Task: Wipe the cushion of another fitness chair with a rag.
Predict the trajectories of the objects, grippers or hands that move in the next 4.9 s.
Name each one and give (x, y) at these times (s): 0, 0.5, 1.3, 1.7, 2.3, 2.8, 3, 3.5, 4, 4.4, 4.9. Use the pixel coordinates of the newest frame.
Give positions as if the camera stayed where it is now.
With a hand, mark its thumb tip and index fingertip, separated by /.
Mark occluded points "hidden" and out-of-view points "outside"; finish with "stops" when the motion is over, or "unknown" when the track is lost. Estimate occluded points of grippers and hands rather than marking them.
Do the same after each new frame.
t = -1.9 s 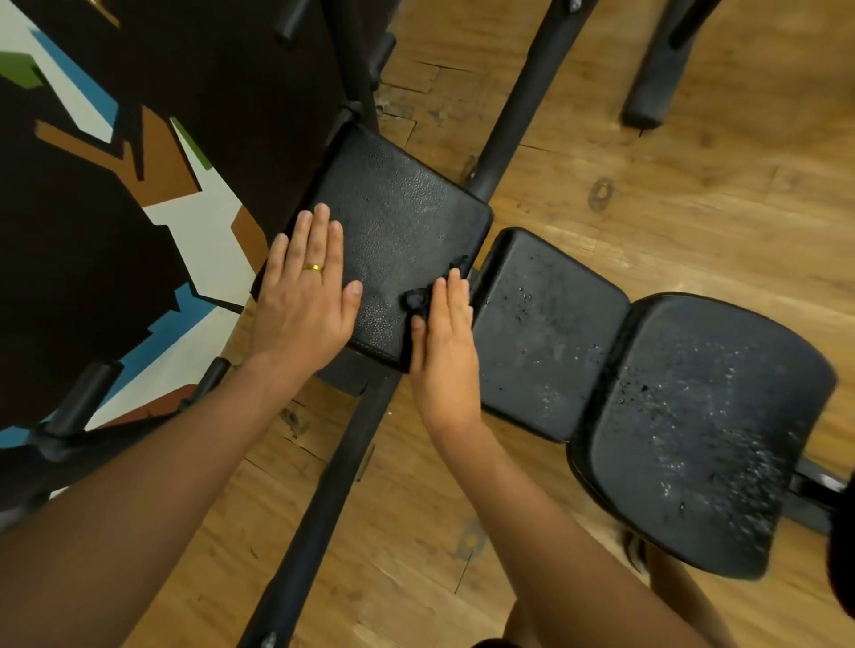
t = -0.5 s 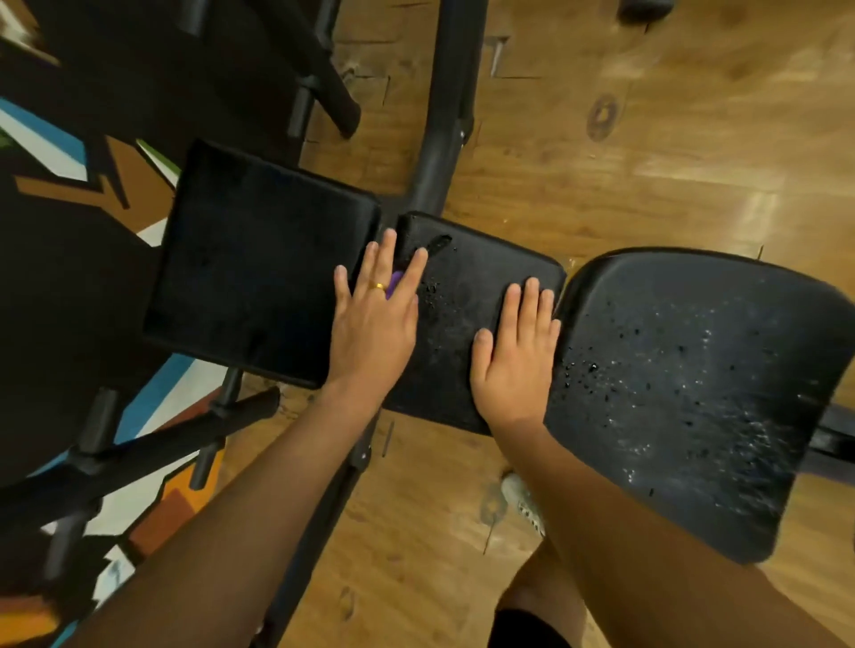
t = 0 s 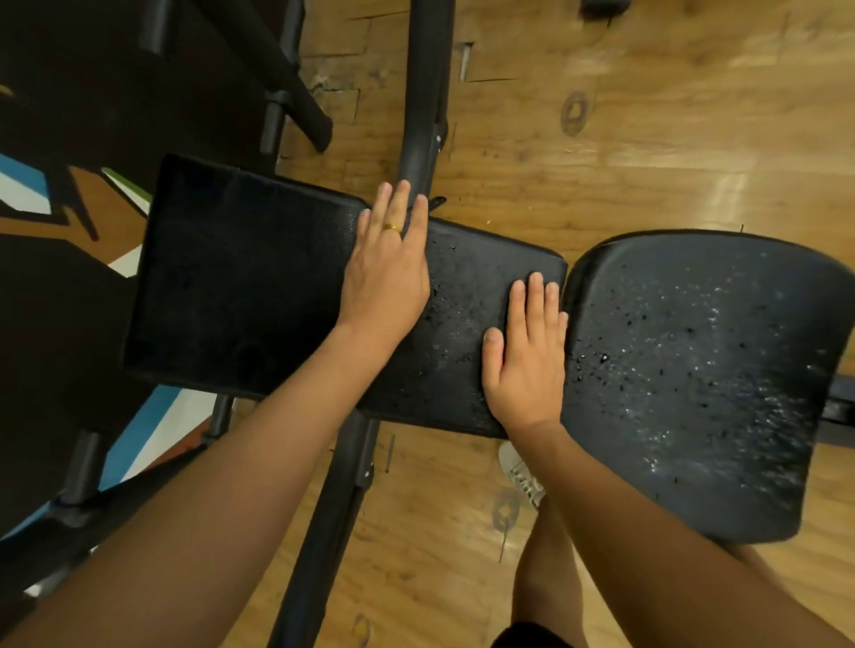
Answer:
small dark rag with a purple patch: (412, 224) (395, 280) (399, 238) (393, 306) (394, 321) (391, 373) (443, 409) (456, 392) (513, 401) (573, 327) (588, 262)
left hand: (412, 244)/(416, 190) (395, 332)/(394, 274) (398, 282)/(395, 225) (390, 346)/(391, 292) (398, 365)/(390, 316) (392, 401)/(380, 361) (435, 449)/(456, 403) (451, 441)/(478, 384) (496, 440)/(529, 390) (550, 362)/(569, 300) (553, 290)/(580, 229)
right hand: (499, 325)/(524, 282) (497, 326)/(523, 284) (499, 326)/(525, 283) (501, 327)/(527, 284) (517, 328)/(539, 280) (633, 338)/(659, 292) (634, 337)/(660, 292) (635, 338)/(661, 293) stops

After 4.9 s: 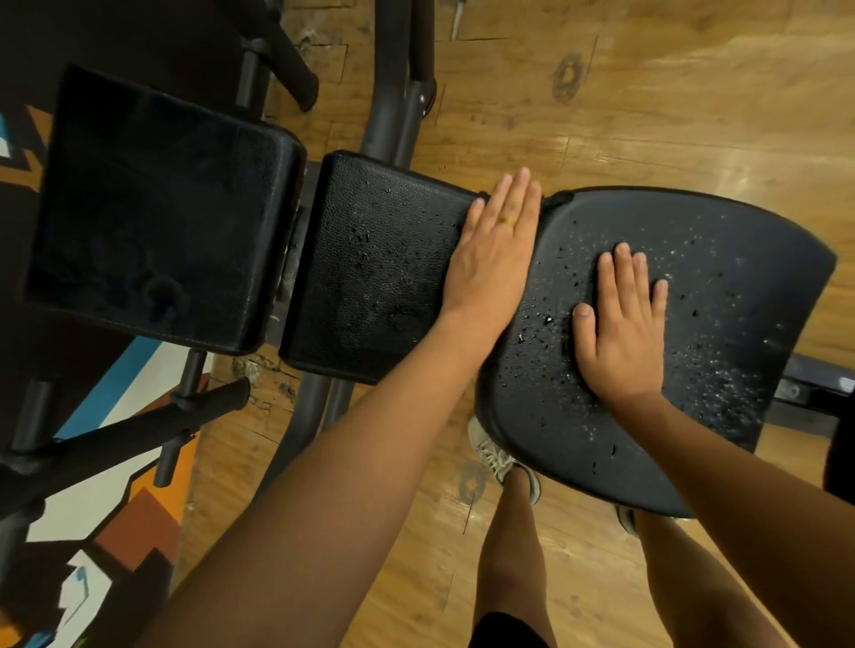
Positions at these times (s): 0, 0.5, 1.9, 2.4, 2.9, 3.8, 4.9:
small dark rag with a purple patch: (534, 211) (485, 189) (367, 179) (347, 180) (358, 167) (340, 182) (323, 315)
left hand: (497, 242)/(527, 174) (450, 211)/(528, 199) (330, 198)/(374, 153) (331, 189)/(337, 138) (161, 194)/(156, 132) (164, 192)/(152, 125) (166, 191)/(152, 125)
right hand: (590, 302)/(615, 255) (591, 303)/(614, 257) (589, 303)/(615, 254) (535, 281)/(563, 235) (298, 183)/(339, 142) (303, 211)/(341, 163) (301, 341)/(331, 299)

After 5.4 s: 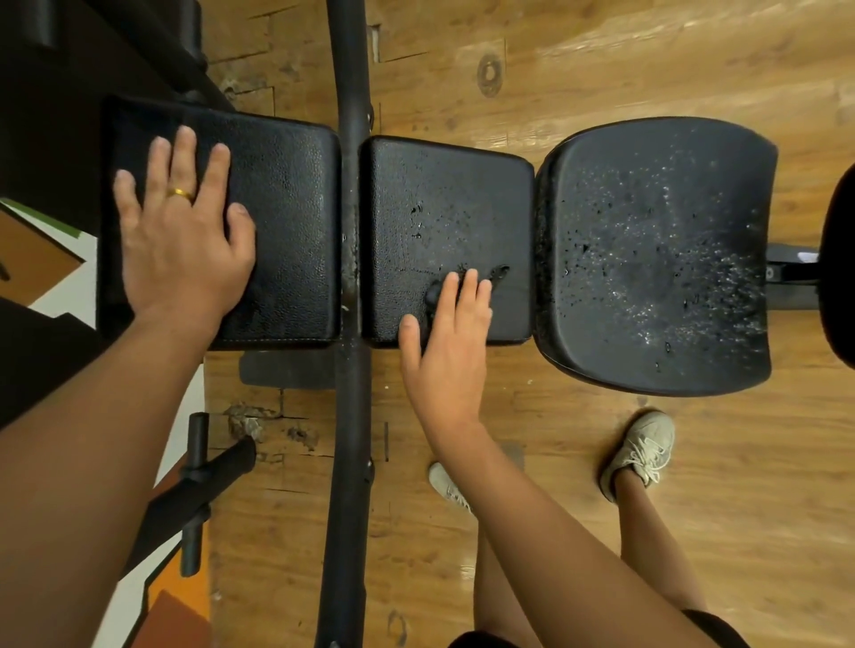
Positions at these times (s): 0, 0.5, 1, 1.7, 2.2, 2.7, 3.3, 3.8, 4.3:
small dark rag with a purple patch: (452, 291) (500, 286) (498, 205) (503, 173) (449, 182) (433, 170) (496, 172) (489, 253) (489, 263)
right hand: (418, 313)/(458, 277) (475, 309)/(496, 269) (488, 223)/(505, 193) (486, 191)/(503, 157) (462, 213)/(432, 184) (442, 200)/(411, 170) (492, 199)/(486, 159) (471, 278)/(488, 240) (472, 285)/(492, 247)

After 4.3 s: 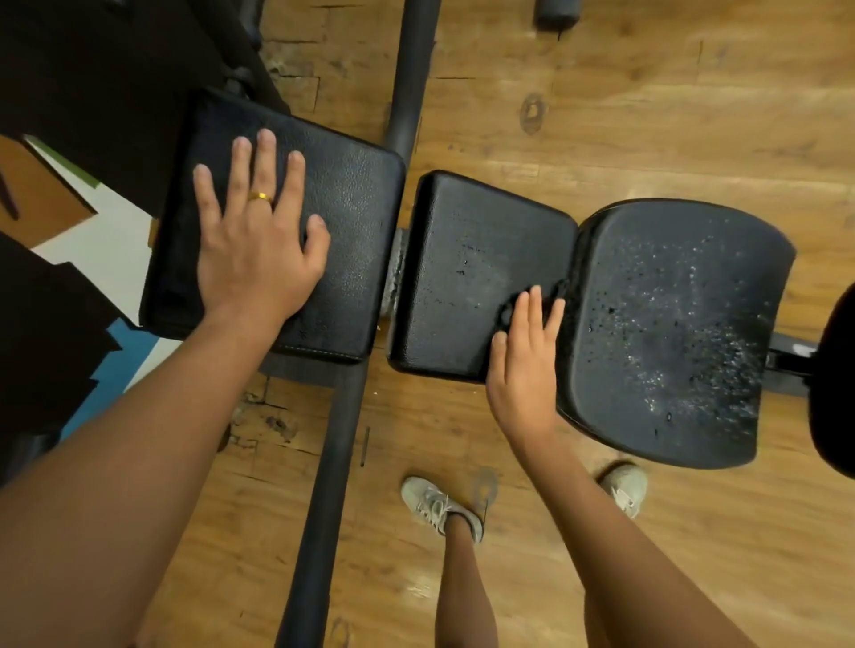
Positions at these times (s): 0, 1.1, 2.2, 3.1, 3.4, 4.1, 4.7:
small dark rag with a purple patch: (524, 310) (434, 310) (447, 200) (430, 281) (437, 272) (447, 279) (522, 255)
left hand: (310, 211)/(285, 145) (312, 214)/(287, 147) (315, 214)/(291, 149) (339, 223)/(288, 153) (353, 224)/(317, 157) (356, 228)/(333, 163) (359, 227)/(333, 162)
right hand: (504, 329)/(529, 295) (415, 332)/(441, 293) (434, 216)/(458, 181) (409, 310)/(432, 268) (419, 289)/(441, 247) (424, 302)/(445, 262) (504, 269)/(532, 242)

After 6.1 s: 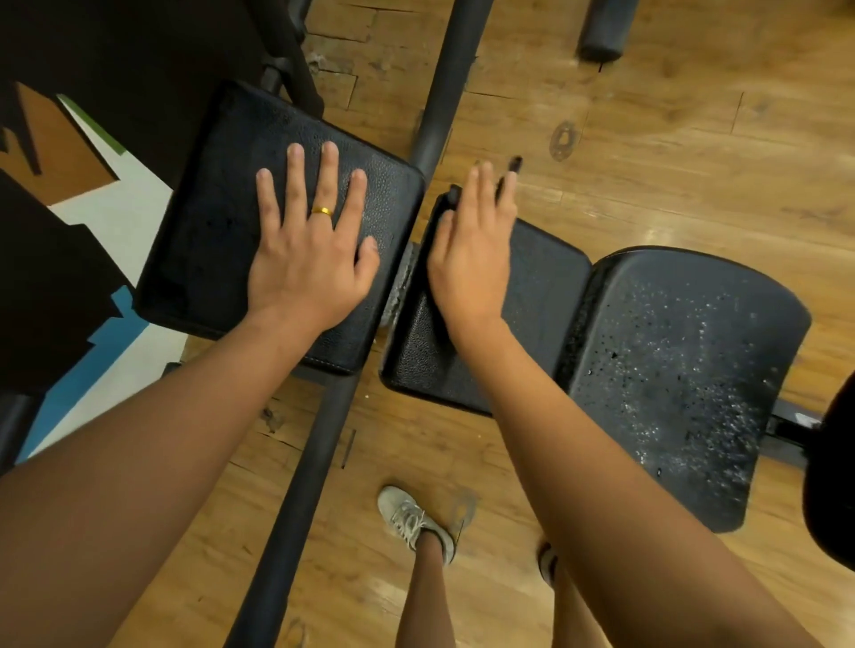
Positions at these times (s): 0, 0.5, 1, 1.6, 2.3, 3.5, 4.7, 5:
small dark rag with a purple patch: (476, 195) (448, 280) (460, 325) (481, 233) (522, 356) (571, 261) (459, 192) (452, 319)
right hand: (459, 216)/(483, 182) (430, 310)/(447, 267) (442, 349)/(465, 308) (457, 252)/(484, 221) (499, 369)/(532, 345) (553, 273)/(584, 248) (443, 212)/(470, 175) (416, 341)/(454, 296)

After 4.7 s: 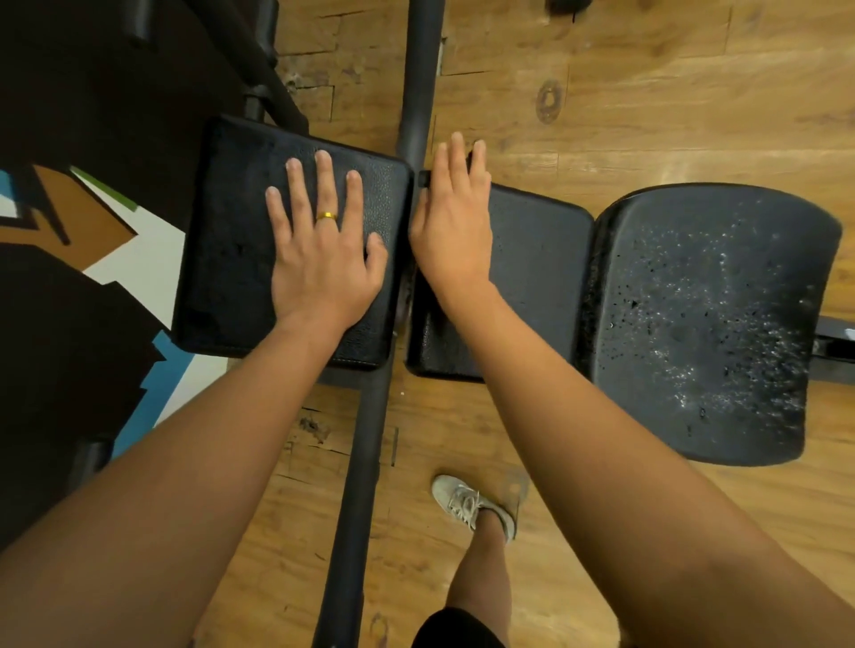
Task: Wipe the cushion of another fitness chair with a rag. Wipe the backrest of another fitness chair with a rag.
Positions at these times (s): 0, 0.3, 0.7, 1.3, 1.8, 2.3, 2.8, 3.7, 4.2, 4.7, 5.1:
small dark rag with a purple patch: (445, 174) (461, 297) (458, 305) (528, 325) (779, 375) outside hidden outside (796, 199) (659, 228) (668, 226)
left hand: (373, 233)/(346, 171) (371, 233)/(346, 170) (368, 232)/(342, 171) (379, 273)/(359, 216) (564, 464)/(520, 364) outside unknown
right hand: (433, 197)/(452, 155) (431, 324)/(459, 275) (443, 329)/(456, 291) (533, 384)/(505, 334) (824, 473)/(748, 405) outside unknown

